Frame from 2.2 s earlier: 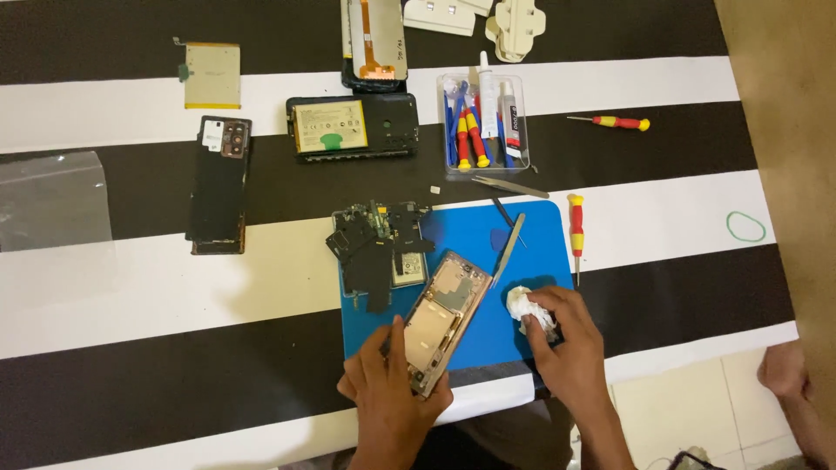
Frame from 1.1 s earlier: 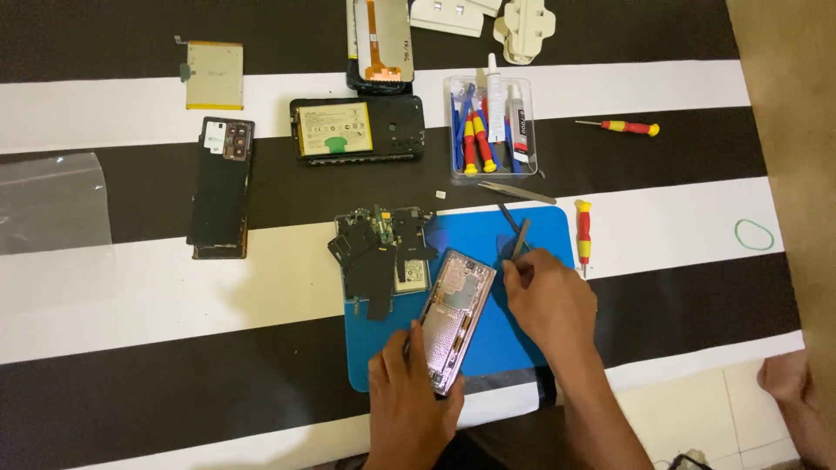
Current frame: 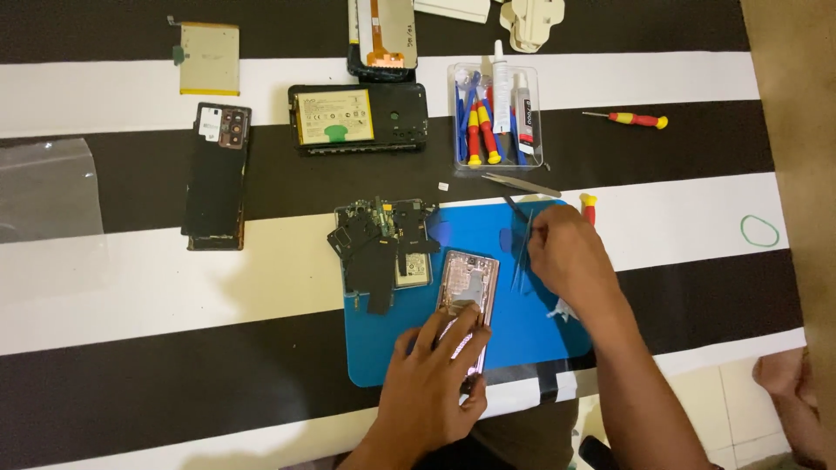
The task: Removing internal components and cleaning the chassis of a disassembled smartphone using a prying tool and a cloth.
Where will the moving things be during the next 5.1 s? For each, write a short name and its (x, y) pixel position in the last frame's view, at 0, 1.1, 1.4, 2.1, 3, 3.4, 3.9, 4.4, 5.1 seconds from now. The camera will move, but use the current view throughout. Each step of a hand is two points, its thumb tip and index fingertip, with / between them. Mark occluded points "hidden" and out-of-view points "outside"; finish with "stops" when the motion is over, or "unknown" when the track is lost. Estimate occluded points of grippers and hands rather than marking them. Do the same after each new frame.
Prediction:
crumpled white cloth: (562, 308) (562, 308) (562, 308) (218, 333) (119, 356) stops
black prying tool: (520, 214) (619, 279) (593, 297) (566, 277) (518, 277) (518, 271) (513, 275) stops
left hand: (483, 381)/(487, 330) (486, 370)/(486, 295) (496, 365)/(481, 288) (213, 364)/(202, 304) (470, 365)/(483, 330) stops
right hand: (535, 233)/(534, 237) (576, 274)/(578, 267) (561, 292)/(561, 286) (539, 296)/(576, 248) (503, 289)/(527, 250) (505, 283)/(528, 240) (502, 290)/(517, 249) (498, 293)/(503, 256) (497, 295)/(505, 257)

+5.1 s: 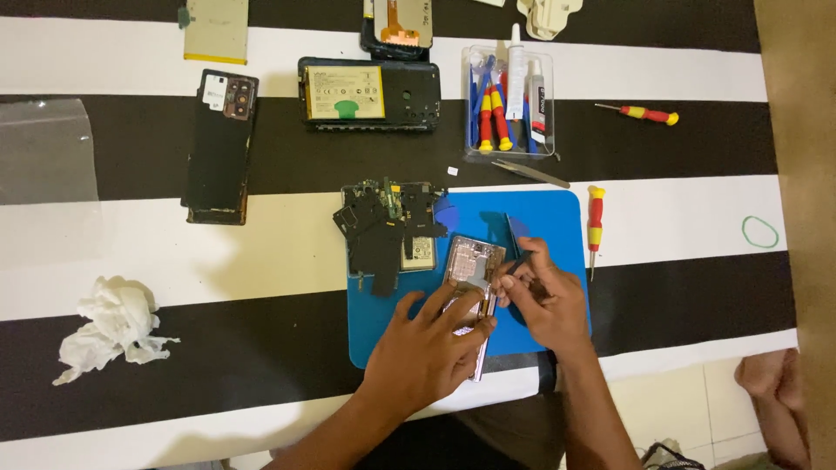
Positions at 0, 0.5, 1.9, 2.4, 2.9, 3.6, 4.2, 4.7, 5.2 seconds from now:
black prying tool: (516, 264) (515, 265) (505, 273) (505, 278) (504, 285) (502, 284) (510, 279) (495, 281) (489, 284)
left hand: (477, 355)/(489, 321) (476, 351)/(488, 321) (487, 361)/(487, 319) (490, 364)/(480, 298) (490, 361)/(477, 303) (488, 362)/(481, 302) (490, 361)/(480, 301) (489, 360)/(479, 302) (488, 364)/(474, 291)
right hand: (503, 282)/(514, 243) (503, 281)/(513, 245) (496, 291)/(501, 255) (495, 296)/(501, 261) (494, 303)/(499, 268) (497, 307)/(509, 250) (504, 295)/(520, 254) (492, 301)/(497, 258) (487, 308)/(486, 263)

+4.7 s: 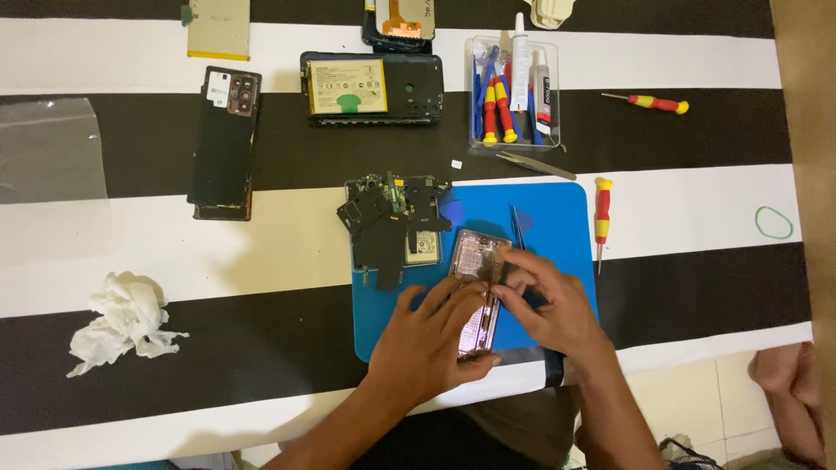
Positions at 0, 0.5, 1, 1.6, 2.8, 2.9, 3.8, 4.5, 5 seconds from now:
black prying tool: (500, 275) (494, 278) (495, 280) (497, 287) (482, 312) (491, 305) (488, 314) (503, 282) (515, 266)
left hand: (495, 355)/(484, 296) (494, 358)/(479, 286) (495, 357)/(478, 290) (494, 357)/(477, 288) (493, 355)/(479, 290) (492, 356)/(477, 288) (485, 368)/(474, 287) stops
right hand: (498, 295)/(502, 252) (492, 302)/(491, 256) (496, 304)/(496, 263) (494, 313)/(493, 270) (484, 336)/(477, 294) (490, 328)/(486, 285) (490, 336)/(492, 297) (498, 302)/(500, 263) (507, 284)/(519, 244)

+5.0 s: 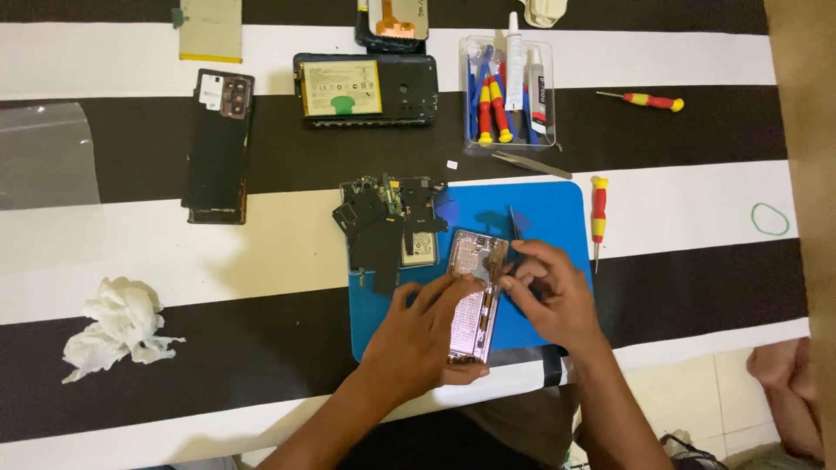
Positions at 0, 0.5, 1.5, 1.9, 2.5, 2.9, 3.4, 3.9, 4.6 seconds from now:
black prying tool: (512, 266) (505, 272) (493, 272) (480, 289) (480, 292) (490, 259) (484, 268) (480, 280) (563, 266)
right hand: (504, 285)/(515, 245) (499, 293)/(506, 253) (495, 297)/(492, 255) (487, 317)/(463, 273) (486, 318)/(463, 272) (495, 283)/(486, 237) (491, 294)/(477, 250) (488, 306)/(470, 265) (550, 276)/(577, 241)

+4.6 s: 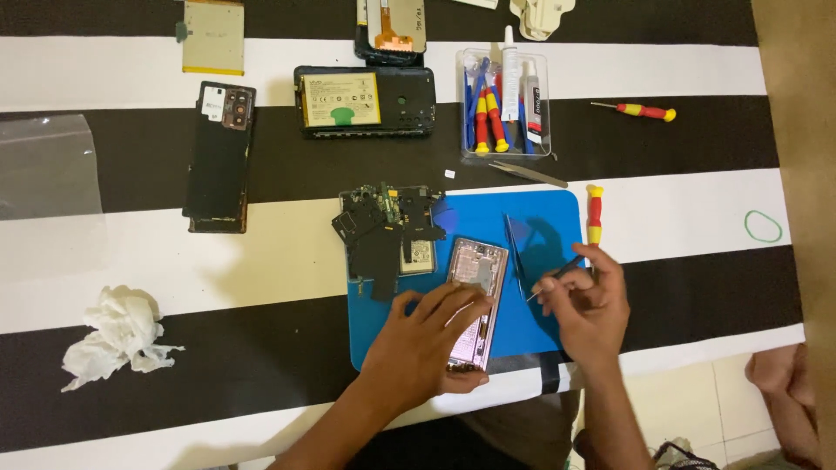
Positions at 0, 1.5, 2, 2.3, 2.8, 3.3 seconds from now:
black prying tool: (559, 273) (492, 276) (492, 277) (540, 251) (531, 235) (531, 234)
left hand: (486, 378)/(486, 301) (483, 371)/(489, 321) (481, 375)/(484, 326) (483, 374)/(490, 321) stops
right hand: (546, 283)/(572, 249) (496, 298)/(492, 257) (496, 299)/(493, 259) (526, 264)/(551, 237) (518, 248)/(541, 215) (516, 246)/(541, 218)

